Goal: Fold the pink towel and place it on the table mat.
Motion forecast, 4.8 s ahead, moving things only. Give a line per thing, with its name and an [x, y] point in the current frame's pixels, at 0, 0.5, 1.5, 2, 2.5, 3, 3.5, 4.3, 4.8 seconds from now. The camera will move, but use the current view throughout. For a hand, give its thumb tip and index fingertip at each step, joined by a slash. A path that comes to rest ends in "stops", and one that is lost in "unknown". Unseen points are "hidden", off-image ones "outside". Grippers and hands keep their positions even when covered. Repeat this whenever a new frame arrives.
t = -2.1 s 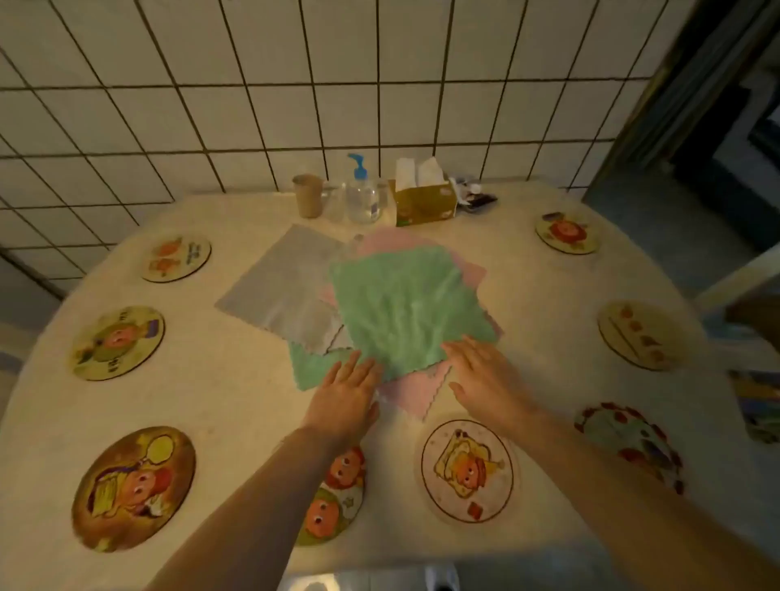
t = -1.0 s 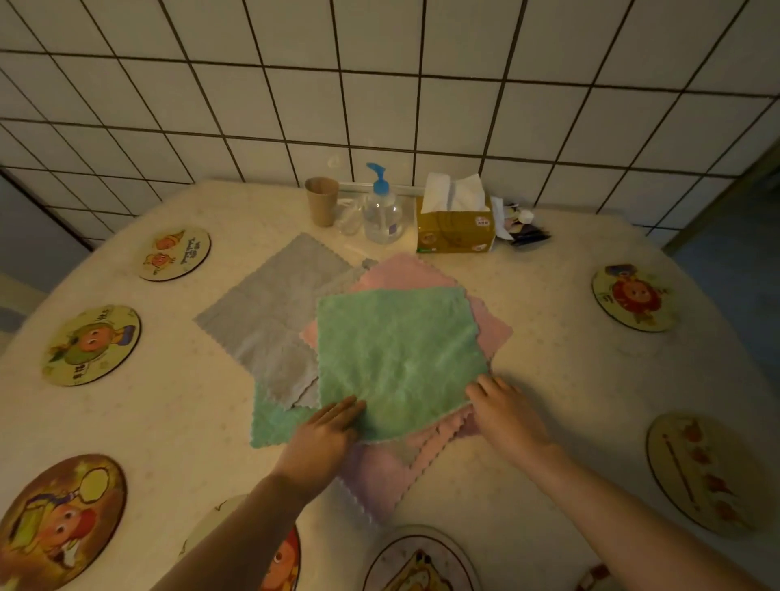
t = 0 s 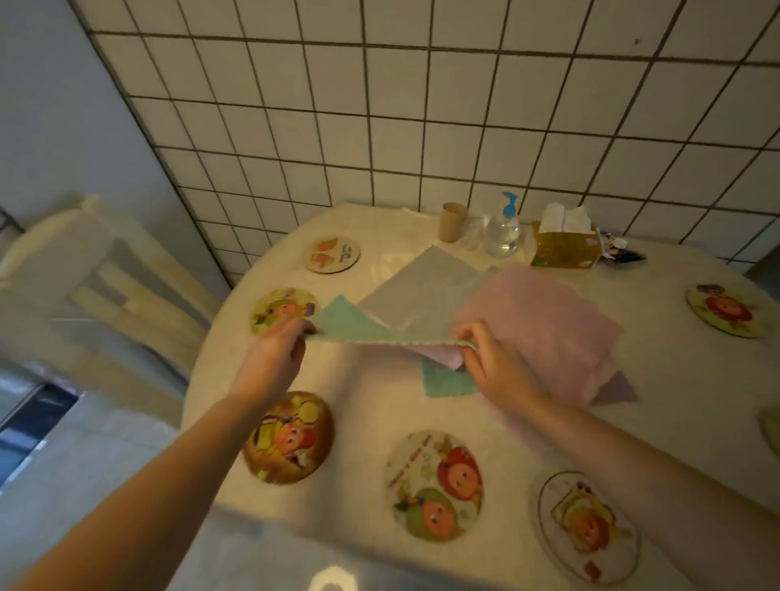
pink and green two-sided towel: [380, 334] [333, 462] [348, 411] [347, 401] [345, 394] [347, 405] [340, 407] [335, 427] [305, 417]
left hand: [298, 341]/[310, 331] [246, 530]/[265, 525] [285, 390]/[283, 399] [288, 384]/[286, 397] [350, 455]/[353, 426] [329, 476]/[331, 441] [393, 475]/[386, 434] [358, 465]/[365, 447] [300, 448]/[315, 455]
right hand: [465, 344]/[461, 340] [421, 530]/[412, 516] [421, 400]/[430, 410] [423, 394]/[430, 401] [412, 460]/[386, 438] [443, 495]/[399, 458] [421, 467]/[391, 459] [392, 440]/[378, 438] [344, 403]/[357, 410]

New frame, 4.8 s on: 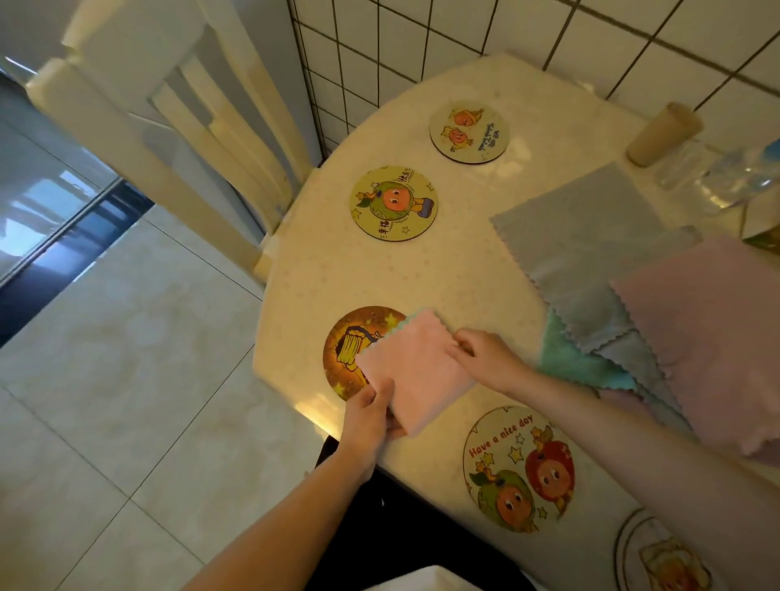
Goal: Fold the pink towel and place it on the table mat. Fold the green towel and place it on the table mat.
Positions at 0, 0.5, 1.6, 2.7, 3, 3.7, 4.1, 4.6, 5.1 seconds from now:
pink and green two-sided towel: [416, 369] [416, 370] [426, 295] [473, 131] stops
pink and green two-sided towel: [713, 341] [713, 341] [713, 341] [713, 341] [713, 341] [713, 341] [674, 329] [692, 327] [672, 242]
left hand: [389, 381]/[402, 391] [381, 378]/[389, 407] [387, 315]/[376, 316] [443, 104]/[441, 95] [453, 109]/[454, 100] [572, 317]/[575, 307] [649, 342]/[657, 328] [669, 286]/[679, 278] [726, 186]/[738, 184]
right hand: [448, 348]/[462, 362] [443, 338]/[463, 344] [455, 262]/[458, 257] [507, 141]/[513, 145] [524, 160]/[527, 155] [635, 343]/[640, 335] [667, 414]/[687, 408] [775, 354]/outside outside

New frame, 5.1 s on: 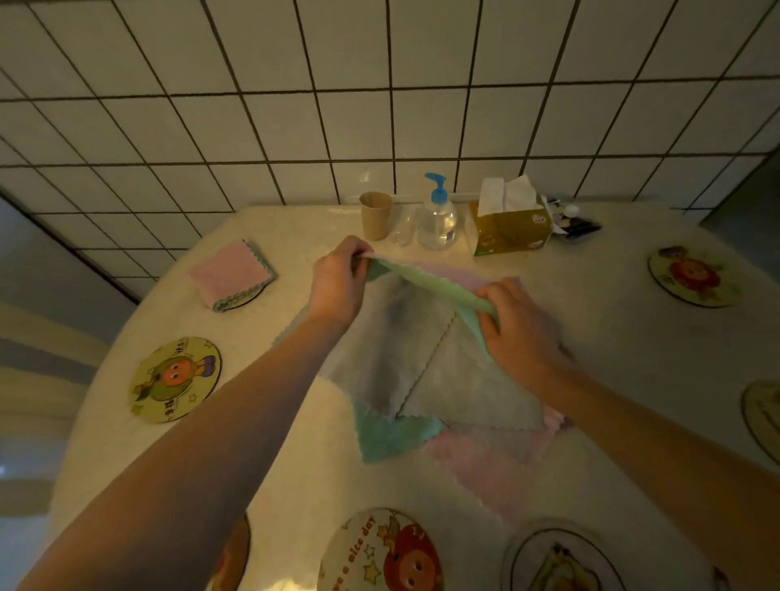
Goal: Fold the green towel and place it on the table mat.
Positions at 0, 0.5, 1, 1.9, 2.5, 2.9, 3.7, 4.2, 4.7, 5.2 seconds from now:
pink and green two-sided towel: [433, 280] [285, 386] [295, 509] [300, 502] [301, 504] [301, 501] [295, 463] [298, 458] [281, 491] [281, 496]
left hand: [362, 259]/[370, 253] [142, 484]/[140, 465] outside [173, 487]/[169, 493] [175, 472]/[173, 468] [179, 468]/[175, 472] [213, 560]/[236, 524] [167, 565]/[184, 526] outside/[216, 573] outside
right hand: [482, 309]/[479, 301] [309, 457]/[317, 453] outside [340, 461]/[337, 456] [338, 453]/[337, 443] [337, 454]/[342, 455] [326, 553]/[303, 519] [348, 538]/[312, 518] outside [312, 526]/[240, 530]

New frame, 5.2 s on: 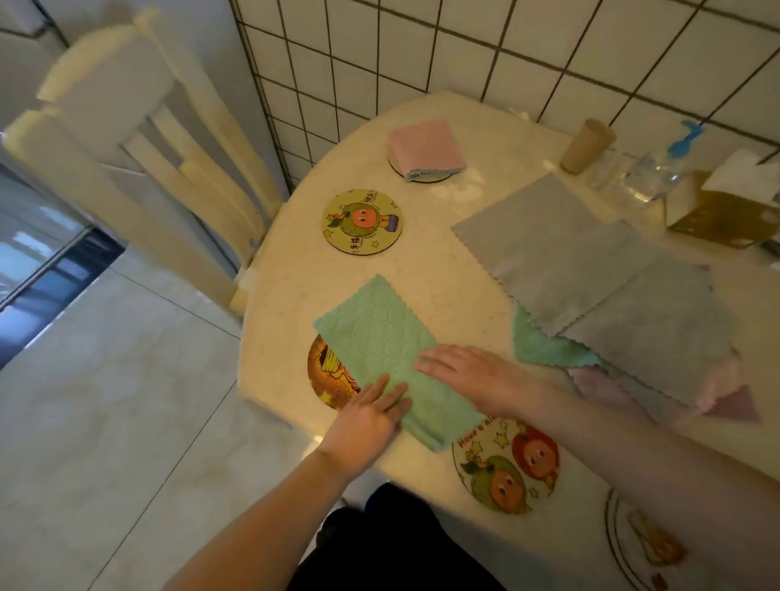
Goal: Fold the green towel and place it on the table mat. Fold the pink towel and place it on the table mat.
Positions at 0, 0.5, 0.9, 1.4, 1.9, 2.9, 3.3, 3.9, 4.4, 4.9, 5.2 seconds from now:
pink and green two-sided towel: [396, 357] [375, 332] [371, 332] [374, 337] [376, 338] [372, 220] [364, 227] [362, 212] stops
grey and purple two-sided towel: [548, 252] [548, 252] [548, 252] [548, 252] [548, 252] [548, 252] [548, 252] [548, 252] [548, 252] [552, 231] [557, 207]
left hand: [398, 427]/[403, 411] [362, 349]/[378, 351] [341, 341]/[350, 339] [358, 360]/[344, 366] [366, 365]/[359, 370] [331, 192]/[324, 187] [326, 199]/[322, 189] [401, 240]/[404, 228] [510, 319]/[531, 293] [510, 263]/[514, 250] [501, 214]/[505, 215]
right hand: [474, 381]/[418, 357] [426, 350]/[418, 342] [391, 310]/[415, 315] [394, 286]/[373, 268] [386, 294]/[374, 287] [404, 224]/[406, 218] [398, 234]/[402, 227] [491, 285]/[485, 276] [546, 338]/[552, 327] [593, 263]/[598, 267] [672, 192]/[669, 202]

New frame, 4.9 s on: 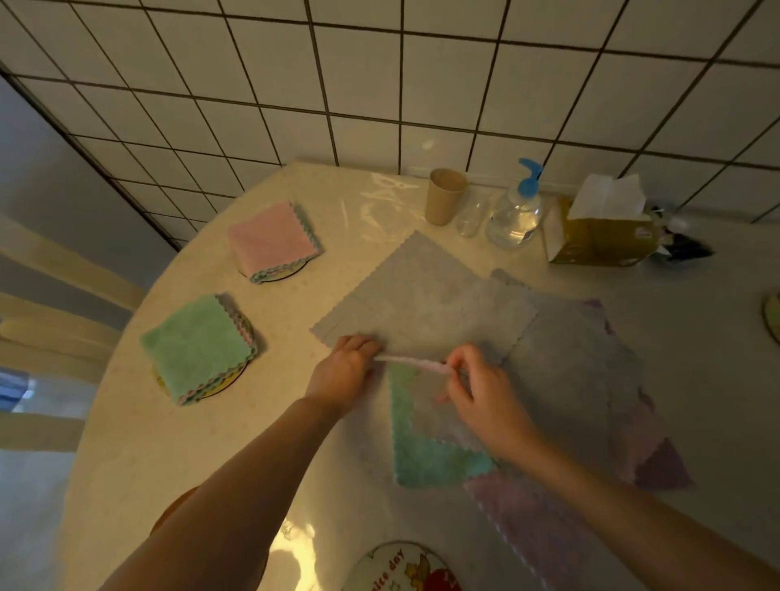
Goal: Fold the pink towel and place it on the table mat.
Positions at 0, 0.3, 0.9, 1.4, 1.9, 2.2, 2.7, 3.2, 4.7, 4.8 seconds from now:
grey and purple two-sided towel: [423, 307] [413, 286] [337, 390] [296, 548] [301, 552] [314, 521] [316, 514] [311, 499] [300, 535] [305, 533]
left hand: [376, 366]/[382, 345] [349, 315]/[358, 311] [219, 456]/[227, 429] outside outside [199, 504]/[192, 512] [221, 480]/[211, 463] [210, 463]/[211, 457] outside/[331, 576] outside/[333, 588]
right hand: [444, 371]/[451, 375] [485, 295]/[491, 300] [428, 473]/[407, 463] outside outside [395, 522]/[393, 533] [388, 497]/[393, 480] [387, 492]/[394, 488] outside [391, 583]/[338, 571]

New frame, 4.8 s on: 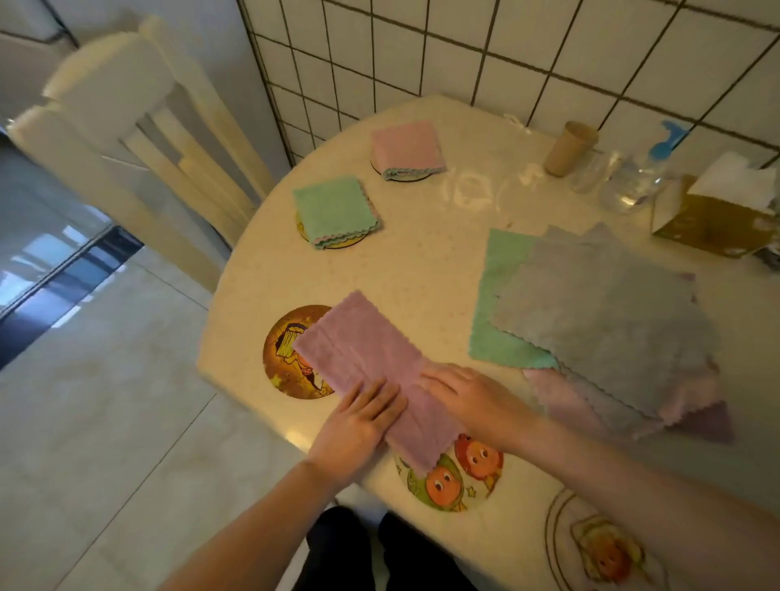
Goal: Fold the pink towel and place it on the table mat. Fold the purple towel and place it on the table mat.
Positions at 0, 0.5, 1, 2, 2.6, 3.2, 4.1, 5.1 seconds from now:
grey and purple two-sided towel: [380, 372] [371, 368] [347, 347] [353, 349] [335, 342] [307, 351] stops
left hand: [393, 442]/[401, 405] [377, 406]/[387, 384] [321, 362]/[334, 371] [341, 381]/[329, 391] [315, 390]/[308, 389] [278, 387]/[265, 383] [449, 373]/[455, 368] [573, 371]/[578, 352]
right hand: [459, 401]/[420, 379] [435, 380]/[400, 368] [376, 323]/[390, 334] [352, 311]/[351, 296] [353, 302]/[354, 293] [333, 307]/[335, 299] [543, 355]/[533, 349] [639, 396]/[642, 401]

